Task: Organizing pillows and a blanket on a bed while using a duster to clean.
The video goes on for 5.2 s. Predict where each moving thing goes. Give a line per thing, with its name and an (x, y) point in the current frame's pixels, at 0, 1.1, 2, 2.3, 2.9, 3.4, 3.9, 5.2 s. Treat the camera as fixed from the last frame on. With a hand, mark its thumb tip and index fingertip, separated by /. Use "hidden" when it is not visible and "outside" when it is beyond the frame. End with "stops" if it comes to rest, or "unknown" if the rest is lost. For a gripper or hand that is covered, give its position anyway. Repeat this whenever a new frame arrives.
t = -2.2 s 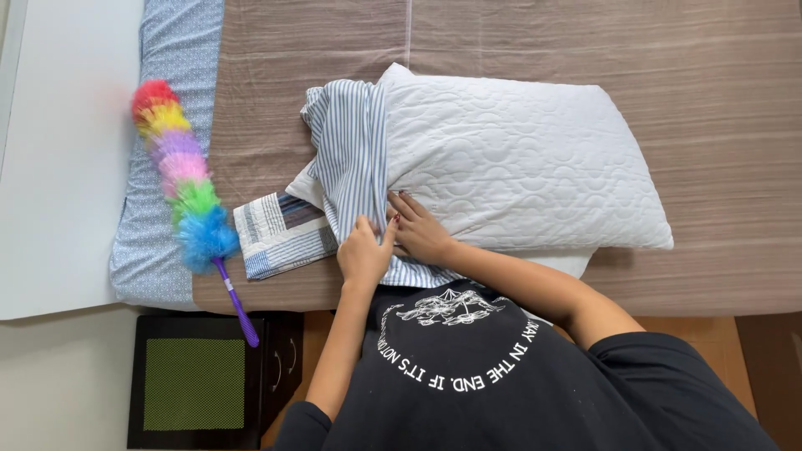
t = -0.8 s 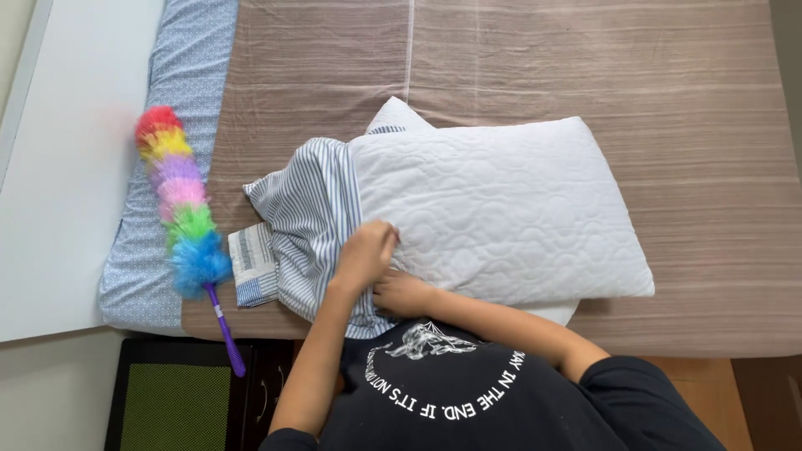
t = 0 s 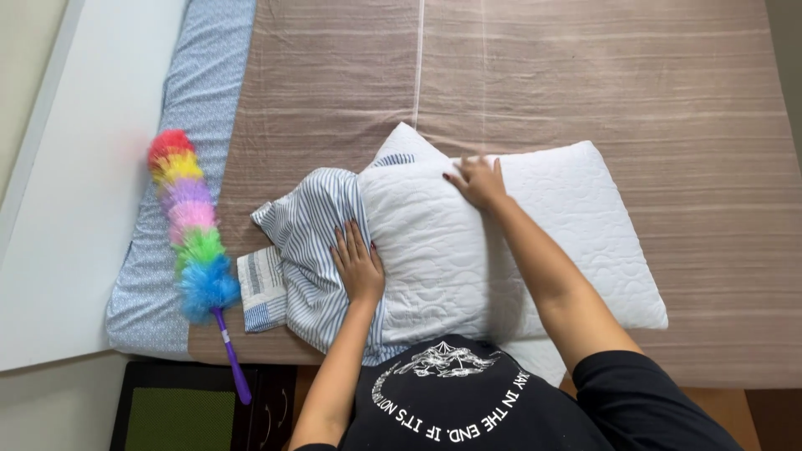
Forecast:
white quilted pillow: (489, 244) (524, 209) (524, 270) (525, 273) (536, 264) (535, 285) (555, 306) (553, 307)
blue striped patchwork pillowcase: (321, 257) (326, 143) (356, 244) (358, 241) (387, 240) (370, 267) (378, 282) (408, 300)
left hand: (373, 248)/(353, 224) (371, 248)/(347, 230) (427, 224)/(395, 195) (428, 249)/(433, 235) (429, 318)/(436, 301) (414, 284)/(392, 268) (417, 250)/(408, 266) (470, 272)/(477, 294)
right hand: (446, 176)/(458, 158) (465, 286)/(464, 274) (450, 280)/(452, 255) (444, 295)/(440, 273) (470, 203)/(480, 182) (449, 230)/(445, 215) (446, 281)/(442, 266) (462, 269)/(458, 266)

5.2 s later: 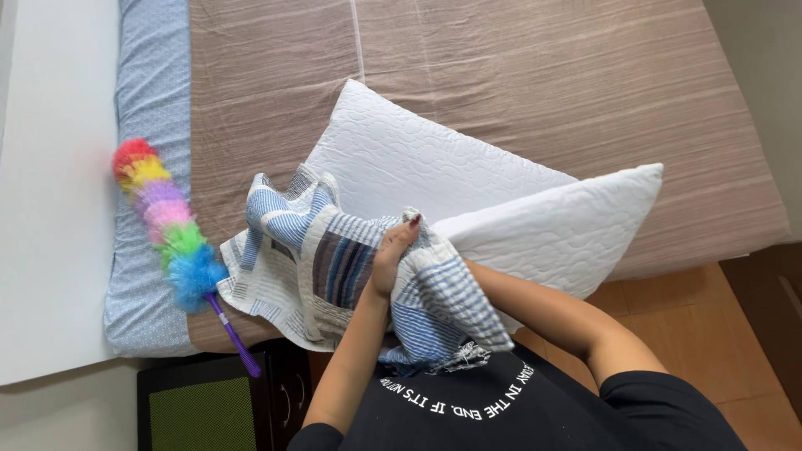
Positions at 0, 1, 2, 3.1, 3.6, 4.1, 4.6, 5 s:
white quilted pillow: (514, 251) (500, 226) (495, 228) (492, 216) (481, 219) (488, 214) (499, 224) (495, 228)
blue striped patchwork pillowcase: (363, 269) (353, 226) (365, 226) (356, 209) (349, 213) (361, 215) (376, 227) (367, 227)
left hand: (418, 230)/(428, 249) (394, 311)/(367, 292) (406, 252)/(410, 267) (368, 262)/(333, 266) (340, 269)/(321, 280) (359, 277)/(356, 283) (379, 306)/(374, 316) (435, 321)/(430, 329)
right hand: (421, 234)/(419, 233) (438, 295)/(432, 266) (424, 271)/(411, 270) (408, 241)/(411, 226) (403, 243)/(409, 224) (417, 252)/(406, 252) (423, 240)/(412, 238) (461, 267)/(449, 262)

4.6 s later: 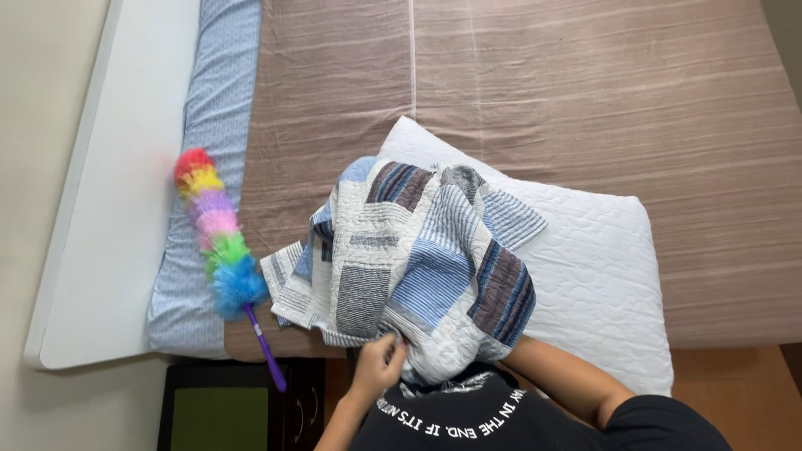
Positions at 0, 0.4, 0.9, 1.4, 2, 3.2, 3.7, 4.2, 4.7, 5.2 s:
white quilted pillow: (533, 269) (528, 274) (533, 286) (534, 305) (509, 282) (512, 274) (547, 286) (560, 287) (573, 317) (548, 280)
blue striped patchwork pillowcase: (407, 263) (398, 264) (418, 282) (412, 297) (381, 275) (404, 265) (426, 290) (431, 308) (418, 333) (416, 302)
left hand: (402, 343)/(396, 353) (456, 369)/(451, 375) (421, 325)/(405, 327) (421, 324)/(414, 340) (446, 315)/(428, 322) (435, 300)/(422, 307) (442, 222)/(418, 192) (439, 194)/(441, 198) (418, 270)/(415, 264) (396, 221)/(397, 220)
right hand: (453, 277)/(442, 273) (489, 310)/(477, 303) (510, 330)/(499, 321) (536, 324)/(525, 315) (497, 246)/(488, 242) (490, 201)/(488, 199) (513, 281)/(515, 268) (517, 302)/(519, 277) (484, 299)/(484, 252) (449, 287)/(435, 240)

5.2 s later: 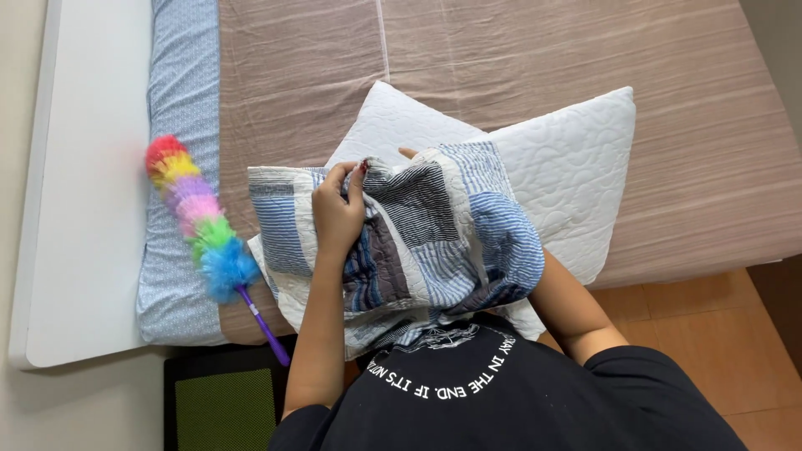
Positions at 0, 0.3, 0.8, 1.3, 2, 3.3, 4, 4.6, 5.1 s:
white quilted pillow: (514, 207) (504, 212) (529, 220) (518, 207) (496, 191) (460, 191) (464, 257) (464, 253) (454, 280)
blue striped patchwork pillowcase: (391, 248) (377, 255) (385, 258) (370, 247) (389, 202) (369, 170) (315, 220) (334, 220) (315, 231)
left hand: (362, 168)/(364, 169) (344, 169)/(345, 166) (381, 146)/(392, 144) (485, 207)/(489, 206) (394, 266)/(355, 248) (335, 243)/(348, 249) (310, 167)/(326, 179) (322, 267)/(267, 266) (265, 258)/(256, 238)
right hand: (421, 225)/(403, 183) (450, 287)/(443, 219) (410, 263)/(396, 186) (417, 261)/(411, 196) (417, 246)/(417, 203) (451, 222)/(442, 213) (480, 226)/(465, 210) (457, 237)/(445, 226) (475, 267)/(461, 251)

